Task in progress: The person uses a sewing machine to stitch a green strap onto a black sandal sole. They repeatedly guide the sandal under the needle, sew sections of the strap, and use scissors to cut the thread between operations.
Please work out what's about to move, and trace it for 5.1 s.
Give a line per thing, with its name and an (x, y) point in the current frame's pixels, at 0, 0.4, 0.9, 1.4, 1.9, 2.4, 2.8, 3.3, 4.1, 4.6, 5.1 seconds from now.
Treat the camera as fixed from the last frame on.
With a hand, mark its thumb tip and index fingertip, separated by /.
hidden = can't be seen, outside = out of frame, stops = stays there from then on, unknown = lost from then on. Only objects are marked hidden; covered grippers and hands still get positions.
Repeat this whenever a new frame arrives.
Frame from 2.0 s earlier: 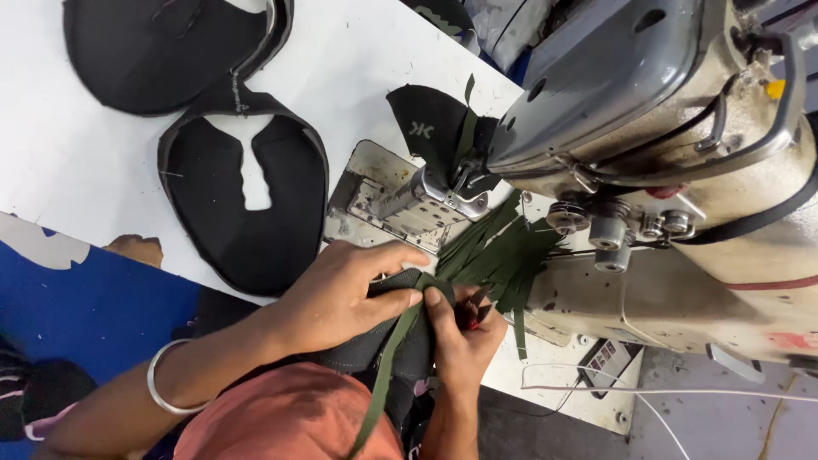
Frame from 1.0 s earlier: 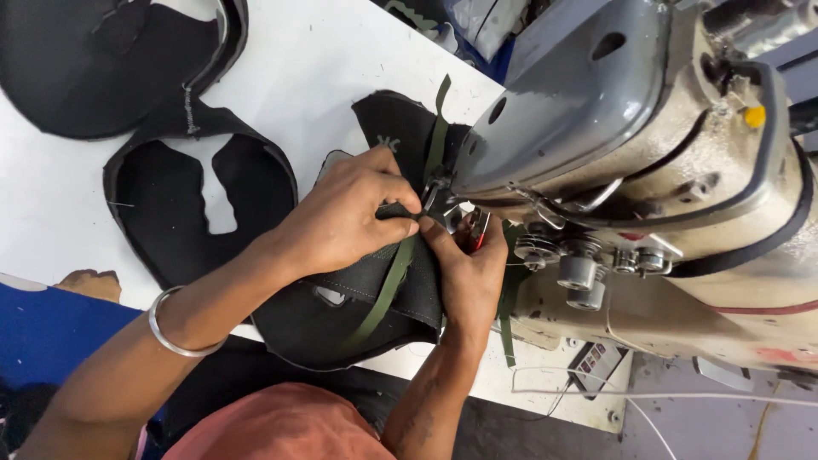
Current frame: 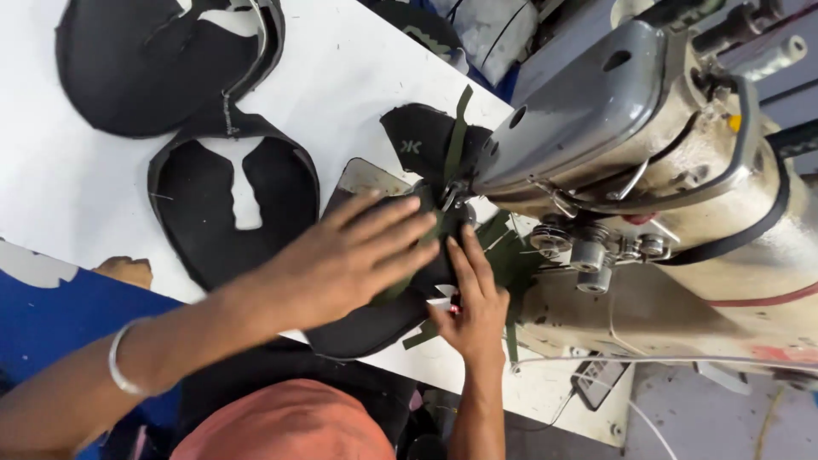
black shoe upper with green strap: (432, 141) (432, 141) (432, 141) (432, 141) (432, 141) (421, 129) (364, 124) (364, 124) (299, 28) (450, 98) (393, 57)
black shoe upper: (383, 300) (385, 299) (390, 244) (376, 309) (368, 283) (404, 288) (450, 244) (454, 251) (443, 257) (443, 257) (443, 247)
red-handled thread snips: (447, 305) (461, 299) (457, 277) (466, 288) (455, 276) (492, 259) (512, 219) (565, 332) (394, 207) (390, 267) (465, 300)
green strap: (406, 279) (426, 215) (433, 283) (431, 297) (416, 230) (431, 233) (458, 207) (479, 226) stops
left hand: (391, 269)/(430, 240) (422, 244)/(395, 256) (421, 272)/(433, 252) (412, 269)/(428, 247) (395, 269)/(409, 256) (419, 201)/(435, 181) (427, 210)/(431, 178) (407, 245)/(414, 191) (386, 131)/(368, 116) (403, 95)/(402, 50) (433, 190)/(457, 181)
right hand: (430, 295)/(461, 239) (448, 291)/(456, 239) (453, 278)/(457, 220) (455, 277)/(479, 235) (436, 246)/(482, 223) (446, 241)/(476, 215) (479, 219)/(491, 196) (603, 323)/(570, 281) (413, 184)/(382, 204) (417, 250)/(377, 269) (448, 280)/(467, 257)

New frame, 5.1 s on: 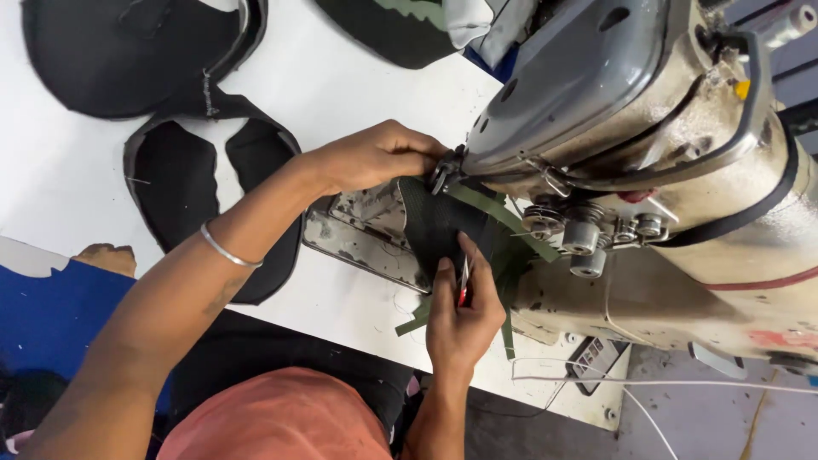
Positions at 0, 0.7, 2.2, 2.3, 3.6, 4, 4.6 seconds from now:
black shoe upper: (441, 227) (442, 221) (419, 125) stops
black shoe upper: (204, 185) (204, 185) (236, 215) (232, 216) (257, 324) (329, 331) (347, 348)
red-handled thread snips: (464, 281) (470, 266) hidden hidden hidden (431, 354) (444, 303)
green strap: hidden hidden hidden hidden hidden (380, 318) (365, 346)
left hand: (431, 169)/(456, 161) (421, 176)/(440, 170) (281, 301)/(270, 252) (270, 262)/(256, 218) (310, 260)/(330, 226) (360, 295)/(385, 257) (373, 323)/(400, 277)
right hand: (447, 261)/(466, 237) (458, 269)/(473, 226) (483, 221)/(499, 235) (484, 221)/(501, 233) unknown

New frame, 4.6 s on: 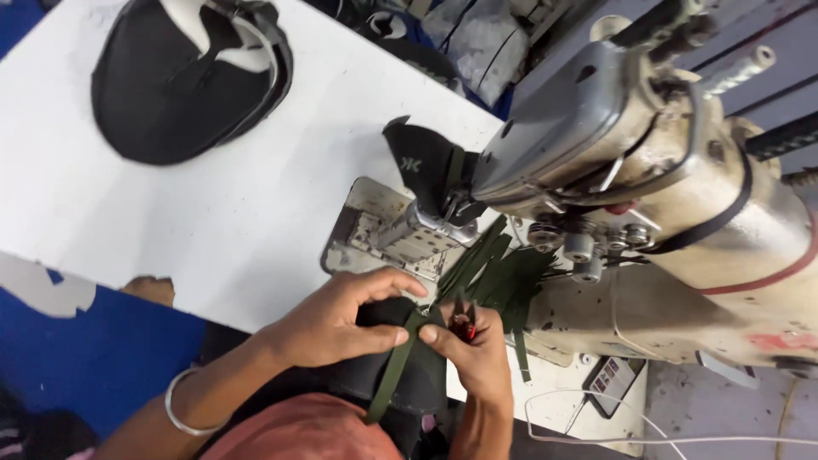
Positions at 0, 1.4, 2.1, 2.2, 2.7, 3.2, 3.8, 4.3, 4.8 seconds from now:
black shoe upper: (383, 364) (390, 357) (397, 328) (394, 305) (410, 260) (401, 274) (390, 275) (398, 273) (408, 277)
red-handled thread snips: (467, 322) (478, 323) (477, 306) (489, 274) (501, 230) (500, 227) (687, 374) (536, 323) (469, 291)
green strap: (396, 364) (399, 361) (406, 326) (417, 295) (432, 252) (424, 256) (418, 259) (429, 248) (453, 275)
left hand: (406, 340)/(428, 297) (412, 324)/(408, 312) (420, 286)/(417, 268) (429, 261)/(426, 250) (443, 219)/(443, 209) (439, 218)/(434, 207) (436, 215)/(430, 202) (441, 211)/(435, 195) (435, 253)/(456, 238)
right hand: (427, 335)/(434, 330) (437, 325)/(439, 316) (434, 295)/(439, 299) (442, 269)/(453, 272) (452, 222)/(475, 231) (452, 218)/(476, 226) (677, 322)/(727, 347) (507, 300)/(554, 274) (463, 279)/(463, 230)

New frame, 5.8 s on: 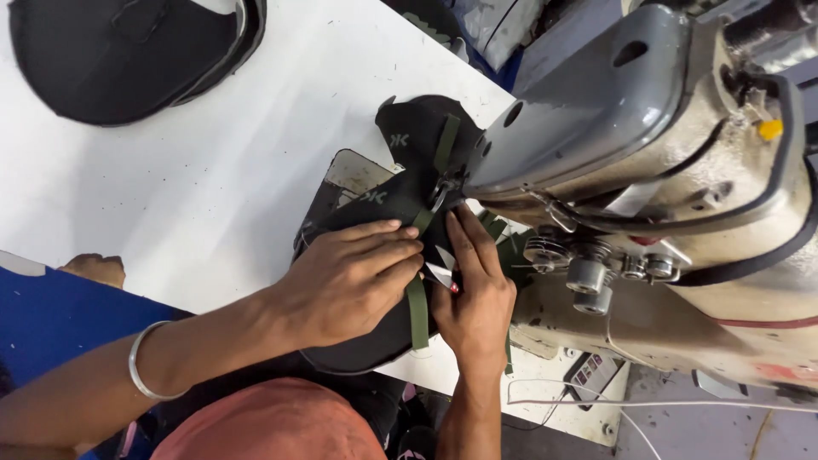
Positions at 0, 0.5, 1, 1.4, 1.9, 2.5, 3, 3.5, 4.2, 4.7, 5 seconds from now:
black shoe upper: (427, 133) (427, 133) (427, 133) (427, 133) (427, 133) (427, 133) (314, 113) outside hidden hidden hidden
black shoe upper: (377, 262) (363, 281) (358, 295) (363, 267) (448, 270) (447, 250) (435, 271) (435, 271) (433, 147) (421, 117) (419, 151)
red-handled thread snips: (446, 276) (455, 278) (449, 328) (450, 290) (515, 233) (450, 250) (380, 270) (369, 257) (491, 245) (618, 376) (545, 300)
green strap: (446, 143) (446, 143) (446, 143) (446, 143) (446, 143) (446, 143) (353, 130) (352, 68) hidden hidden hidden
green strap: (417, 291) (405, 309) (401, 304) (414, 236) (457, 221) (453, 147) stops
left hand: (406, 279)/(416, 254) (401, 286)/(416, 263) (395, 286)/(411, 267) (391, 311)/(399, 281) (424, 225)/(432, 190) (417, 206)/(421, 176) (330, 108)/(312, 90) (295, 63)/(256, 13) (425, 217)/(435, 175) (421, 192)/(439, 154) (224, 104)/(192, 59)
right hand: (450, 280)/(453, 211) (453, 283)/(456, 213) (434, 284)/(465, 252) (409, 256)/(446, 244) (481, 236)/(496, 204) (529, 231)/(543, 221) (413, 257)/(358, 280) (395, 246)/(355, 267) (465, 223)/(493, 205) (643, 354)/(676, 360) (548, 284)/(555, 279)

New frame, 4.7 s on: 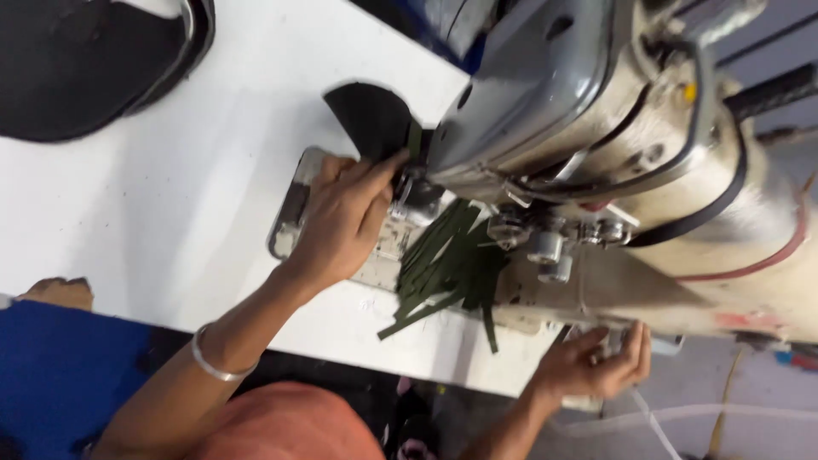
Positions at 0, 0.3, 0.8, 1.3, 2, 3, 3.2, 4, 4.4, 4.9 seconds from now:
black shoe upper: (377, 125) (387, 148) stops
black shoe upper: (92, 64) (92, 64) (129, 50) (230, 281) (290, 346) (351, 389) (343, 389) (337, 314) (336, 299) (340, 307)
red-handled thread snips: (598, 354) (524, 289) (498, 245) (510, 322) (429, 380) (447, 343) (445, 339) (459, 243) (456, 230) (457, 231)
green strap: hidden hidden hidden (477, 296) (371, 362) (357, 404) (355, 398) (380, 285) (374, 275) (380, 278)
left hand: (387, 197)/(401, 159) (187, 130)/(149, 90) (151, 144)/(144, 66) (215, 218)/(185, 204) (314, 306)/(334, 282) (373, 365)/(378, 325) (368, 353)/(373, 333) (393, 243)/(398, 226) (391, 221)/(385, 211) (392, 222)/(389, 215)
right hand: (619, 330)/(650, 333) (525, 273)/(532, 267) (481, 245)/(493, 251) (486, 294)/(491, 295) (387, 370)/(392, 358) (393, 341)/(404, 341) (391, 336)/(401, 338) (408, 239)/(424, 241) (405, 220)/(432, 226) (409, 220)/(428, 219)

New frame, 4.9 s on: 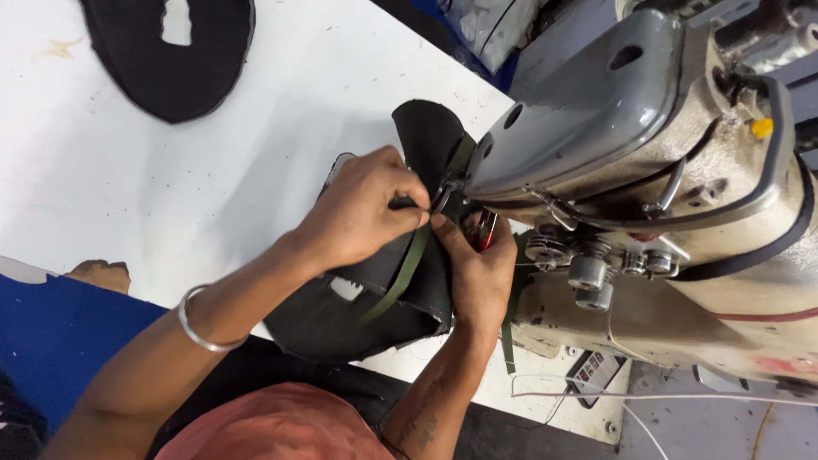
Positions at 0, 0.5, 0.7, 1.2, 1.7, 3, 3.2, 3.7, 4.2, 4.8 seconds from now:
black shoe upper: (432, 138) (432, 138) (432, 138) (432, 138) (432, 138) (432, 138) (432, 138) (421, 135) (245, 162) (217, 127)
black shoe upper: (364, 296) (360, 289) (363, 279) (373, 295) (369, 309) (375, 304) (353, 289) (360, 312) (429, 297) (429, 297)
red-handled thread snips: (487, 231) (468, 265) (460, 278) (442, 311) (450, 307) (496, 371) (445, 294) (479, 270) (574, 289) (354, 283)
green strap: (459, 157) (459, 157) (459, 157) (459, 157) (459, 157) (459, 157) (459, 157) (396, 185) (294, 230) (303, 255)
green strap: (406, 271) (403, 263) (406, 257) (414, 262) (415, 195) (410, 319) (394, 259) (400, 318) (441, 254) (441, 254)
left hand: (425, 217)/(422, 210) (424, 217)/(419, 205) (427, 213)/(421, 200) (381, 261)/(418, 225) (411, 260)/(401, 272) (408, 289)/(419, 275) (368, 321)/(382, 304) (461, 154)/(439, 100) (305, 190)/(265, 170) (315, 214)/(272, 195)
right hand: (440, 216)/(458, 217) (568, 278)/(599, 281) (660, 348)/(705, 365) (414, 304)/(458, 249) (445, 302)/(445, 242) (465, 315)/(489, 289) (408, 268)/(449, 244) (430, 257)/(461, 250) (502, 342)/(483, 327) (381, 252)/(340, 278)

